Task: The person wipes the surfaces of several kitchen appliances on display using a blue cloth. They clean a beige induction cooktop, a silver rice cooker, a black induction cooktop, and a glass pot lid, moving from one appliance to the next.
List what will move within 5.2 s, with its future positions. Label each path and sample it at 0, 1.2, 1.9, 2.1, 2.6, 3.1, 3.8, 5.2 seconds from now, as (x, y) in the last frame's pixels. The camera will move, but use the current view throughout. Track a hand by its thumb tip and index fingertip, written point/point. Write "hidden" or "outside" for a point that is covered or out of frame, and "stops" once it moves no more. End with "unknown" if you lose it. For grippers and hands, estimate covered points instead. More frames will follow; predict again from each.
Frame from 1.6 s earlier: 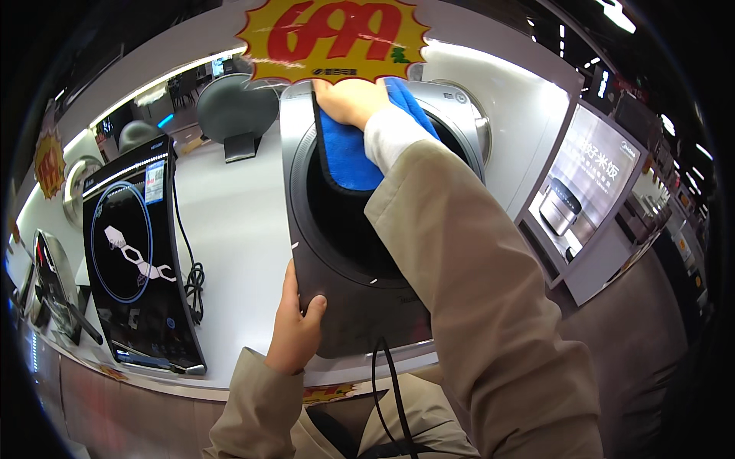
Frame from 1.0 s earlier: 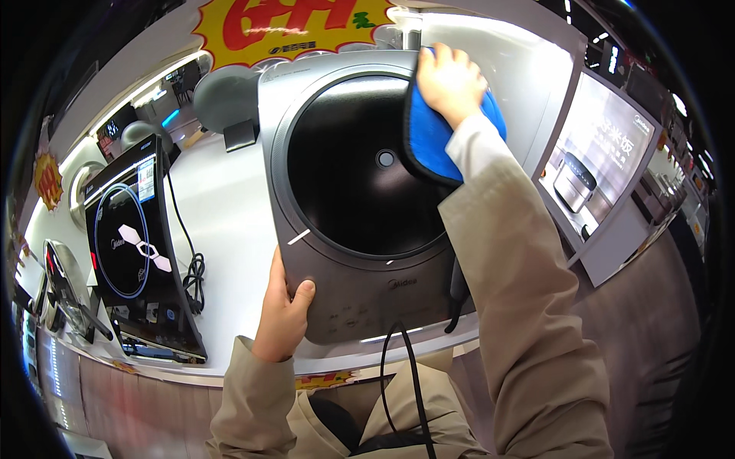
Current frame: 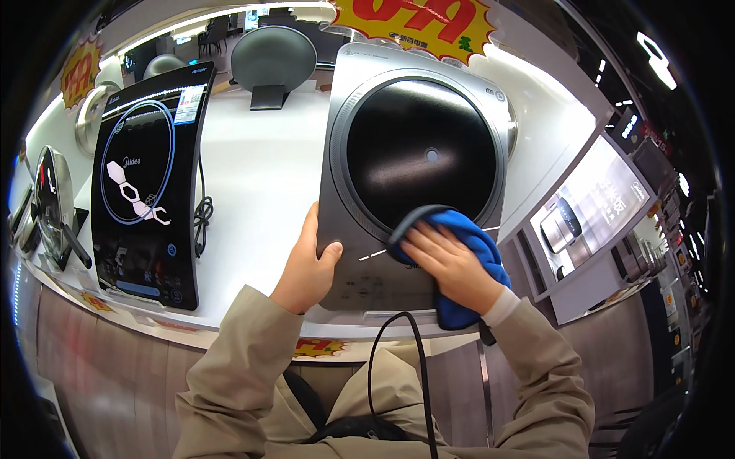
blue and gray cleaning cloth: (459, 258) (392, 174) (403, 187) (400, 190) (406, 249) (393, 281) (405, 274) (473, 225)
small price card in clear stand: hidden (287, 285) (293, 294) (300, 291) (267, 268) (271, 263) (260, 277) (260, 277)
left hand: (337, 246)/(326, 206) (347, 290)/(321, 246) (292, 297)/(294, 254) (286, 285)/(287, 274) (251, 265)/(246, 263) (260, 266)/(259, 234) (267, 272)/(263, 231) (311, 291)/(303, 243)
right hand: (429, 261)/(409, 239) (339, 145)/(321, 122) (307, 183)/(323, 178) (304, 197)/(318, 189) (308, 295)/(320, 280) (347, 320)/(309, 309) (367, 307)/(336, 284) (497, 134)/(496, 122)

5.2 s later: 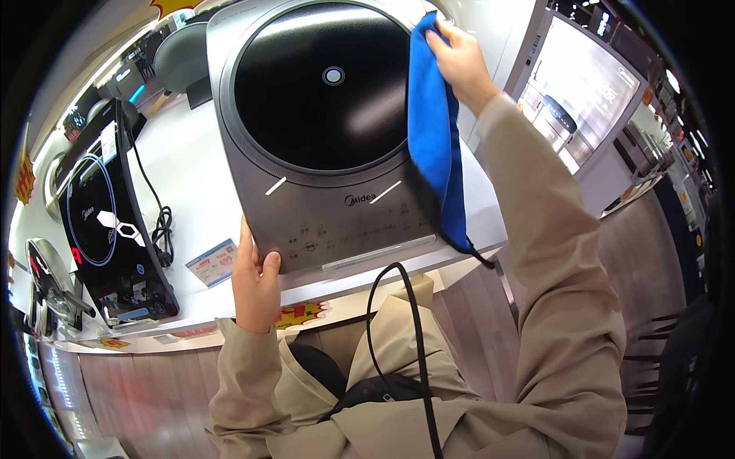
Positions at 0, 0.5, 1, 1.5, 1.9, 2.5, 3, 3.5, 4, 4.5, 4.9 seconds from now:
blue and gray cleaning cloth: (434, 138) (434, 210) (394, 225) (453, 234) (399, 242) (315, 201) (326, 122) (373, 126) (402, 212) (434, 251) (342, 111)
left hand: (272, 260)/(251, 216) (280, 256)/(257, 213) (274, 261)/(253, 219) (271, 266)/(255, 223) (270, 266)/(254, 225) (281, 267)/(266, 226) (280, 267)/(262, 224) (279, 268)/(261, 226) (277, 267)/(261, 225) (279, 266)/(261, 223) (283, 263)/(263, 219)
right hand: (425, 31)/(423, 21) (429, 211)/(410, 184) (346, 286)/(318, 276) (415, 270)/(393, 259) (364, 271)/(324, 261) (261, 198)/(224, 171) (285, 6)/(301, 3) (387, 4)/outside (425, 106)/(453, 80) (457, 210)/(466, 192) (296, 89)/(267, 54)

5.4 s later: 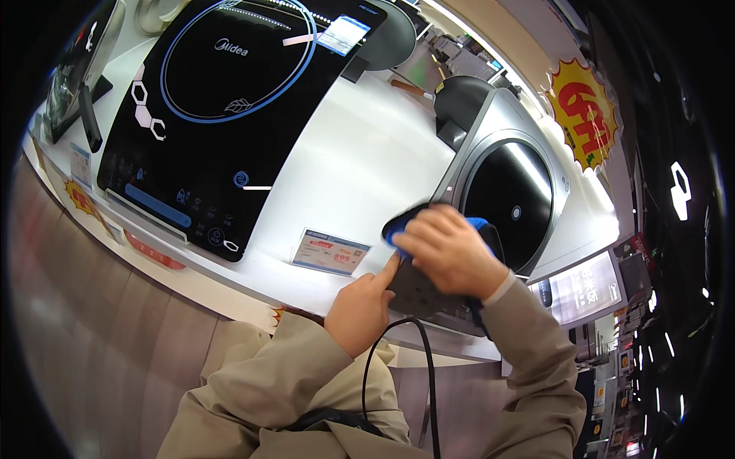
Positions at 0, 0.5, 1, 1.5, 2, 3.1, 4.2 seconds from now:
blue and gray cleaning cloth: (448, 241) (474, 186) (470, 203) (489, 212) (486, 246) (470, 331) (414, 317)
left hand: (388, 296)/(393, 258) (383, 293)/(383, 272) (371, 291)/(371, 268) (353, 287)/(353, 266) (351, 280)/(360, 263) (357, 284)/(362, 266) (315, 244)/(332, 238)
right hand: (416, 259)/(406, 240) (468, 83)/(476, 89) (524, 123)/(526, 123) (553, 141)/(546, 147) (559, 201)/(540, 197) (475, 324)/(486, 325) (386, 330)/(373, 315)

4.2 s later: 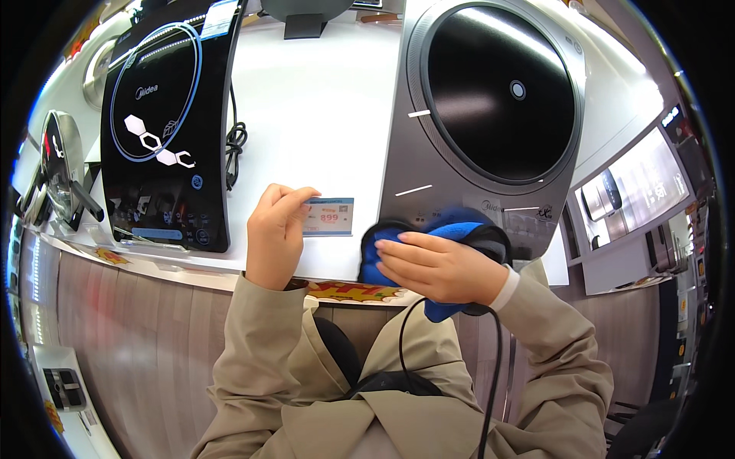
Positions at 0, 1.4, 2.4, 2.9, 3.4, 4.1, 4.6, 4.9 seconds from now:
blue and gray cleaning cloth: (436, 255) (531, 278) (452, 440) hidden (24, 295) (111, 132) (233, 36) (177, 44)
small price card in clear stand: (326, 216) (335, 227) stops
left hand: (298, 208)/(313, 196) (340, 365)/(352, 359) outside/(250, 413) unknown
right hand: (408, 277)/(385, 263) (541, 253)/(538, 237) (534, 393)/(500, 376) unknown

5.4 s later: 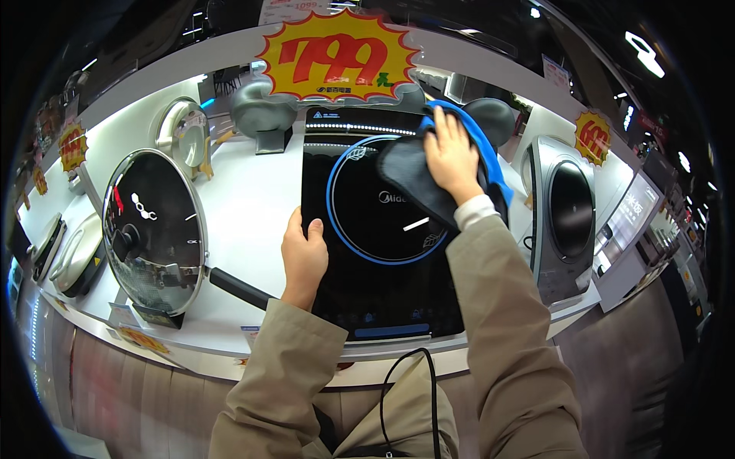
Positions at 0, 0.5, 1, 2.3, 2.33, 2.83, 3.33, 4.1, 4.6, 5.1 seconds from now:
blue and gray cleaning cloth: (442, 161) (398, 158) (377, 163) (445, 173) (444, 175) (438, 168) (380, 164) (437, 183) (418, 165) (406, 205)
right hand: (426, 135)/(439, 107) (314, 143)/(307, 112) (331, 148)/(328, 114) (450, 146)/(460, 120) (449, 152)/(460, 126) (427, 143)/(443, 114) (289, 178)/(281, 157) (438, 161)/(459, 136) (387, 143)/(403, 111) (346, 207)/(334, 172)

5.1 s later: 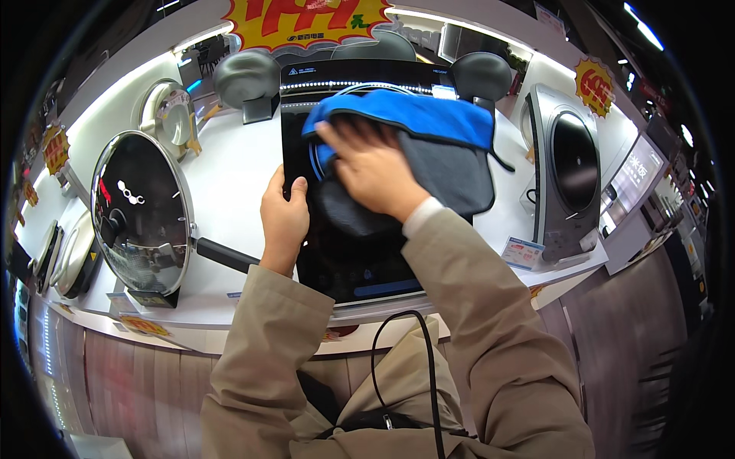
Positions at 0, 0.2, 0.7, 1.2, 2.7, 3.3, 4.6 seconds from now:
blue and gray cleaning cloth: (402, 155) (454, 167) (385, 161) (454, 154) (386, 122) (374, 153) (426, 130)
left hand: (302, 179)/(298, 163) (308, 174)/(303, 159) (344, 226)/(297, 186) (343, 225)/(305, 197) (346, 227)/(294, 195) (328, 314)/(312, 295) (322, 302)/(303, 278)
right hand: (338, 161)/(323, 125) (437, 144)/(448, 109) (290, 167)/(284, 126) (429, 120)/(446, 88) (325, 119)/(316, 82) (323, 162)/(297, 127) (416, 107)/(417, 74)

